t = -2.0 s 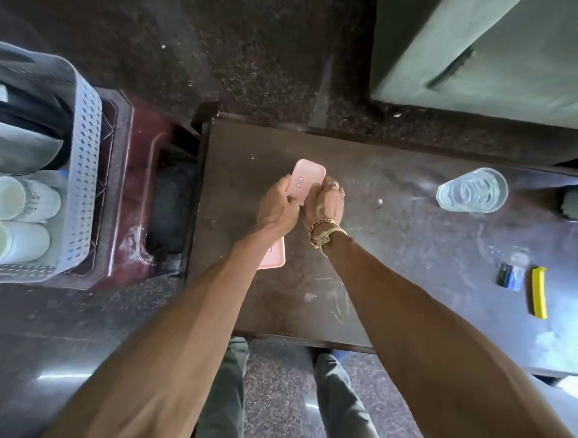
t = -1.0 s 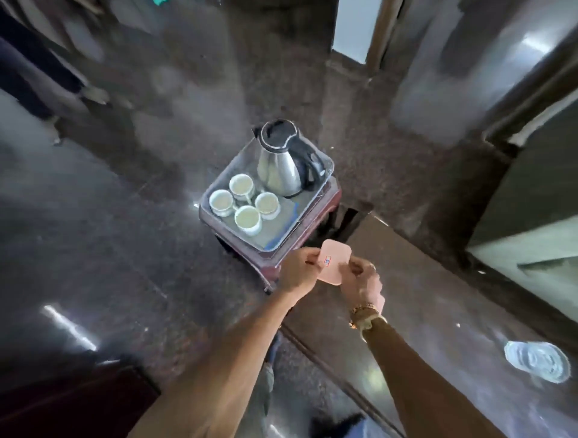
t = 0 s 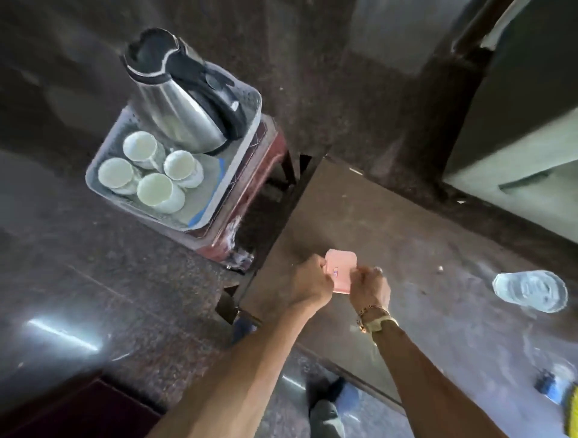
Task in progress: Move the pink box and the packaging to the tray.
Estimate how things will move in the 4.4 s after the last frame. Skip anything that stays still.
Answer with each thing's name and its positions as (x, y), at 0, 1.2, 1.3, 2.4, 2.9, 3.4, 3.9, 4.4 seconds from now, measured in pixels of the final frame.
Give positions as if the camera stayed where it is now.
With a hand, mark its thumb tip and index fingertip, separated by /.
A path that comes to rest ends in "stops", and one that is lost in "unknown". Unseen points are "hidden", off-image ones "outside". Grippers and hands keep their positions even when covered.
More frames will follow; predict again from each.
pink box: (340, 270) (335, 276) (334, 277) (299, 269) (299, 270) (297, 271) stops
left hand: (325, 272)/(325, 266) (326, 278)/(328, 274) (326, 278)/(329, 276) (303, 286)/(298, 269) (316, 290)/(289, 259) (318, 286)/(293, 266) (330, 287)/(288, 242) (469, 370)/(450, 327)
right hand: (355, 272)/(352, 270) (340, 274)/(338, 274) unknown

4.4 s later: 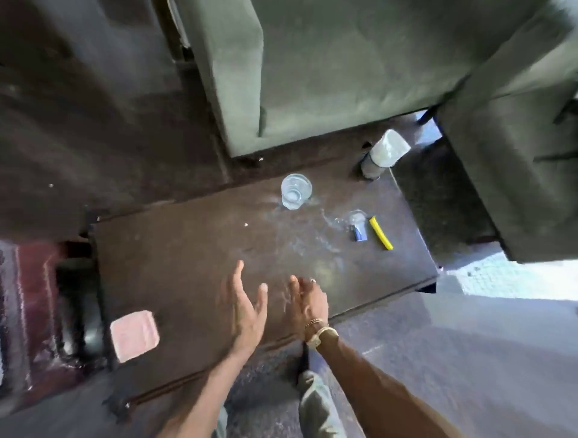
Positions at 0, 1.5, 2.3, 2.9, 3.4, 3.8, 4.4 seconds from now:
small blue packet: (359, 231) (359, 234) (342, 259) (276, 296) (178, 345) (46, 402) outside
long yellow packet: (381, 233) (375, 234) (357, 257) (289, 291) (189, 331) (60, 386) outside
left hand: (263, 284)/(240, 268) (364, 240)/(355, 237) (357, 269)/(343, 258) (283, 301)/(274, 300) (181, 352)/(175, 346) (39, 415)/(22, 411) outside
right hand: (292, 276)/(292, 287) (383, 244)/(378, 240) (354, 268)/(355, 266) (289, 304)/(288, 296) (179, 358)/(183, 348) (36, 422)/(46, 418) outside

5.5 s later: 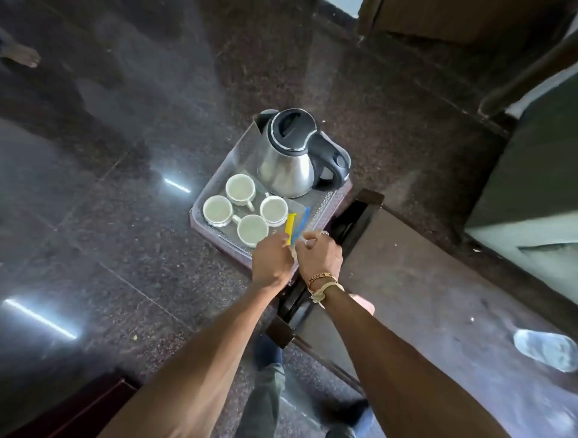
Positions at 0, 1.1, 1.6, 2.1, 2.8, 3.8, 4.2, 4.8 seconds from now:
pink box: (364, 304) (354, 314) (352, 312) (352, 312) (353, 314) (315, 225) (290, 232) (286, 236)
left hand: (285, 246)/(286, 251) (355, 326)/(331, 308) (348, 322)/(346, 317) (350, 321)/(345, 310) (350, 321)/(354, 314) (304, 235)/(310, 228) (277, 236)/(283, 240) (273, 240)/(273, 240)
right hand: (300, 242)/(300, 237) (392, 342)/(384, 343) (368, 325)/(361, 334) (365, 321)/(358, 319) (357, 323)/(353, 322) (317, 239)/(317, 240) (289, 244)/(287, 248) (289, 249)/(297, 240)

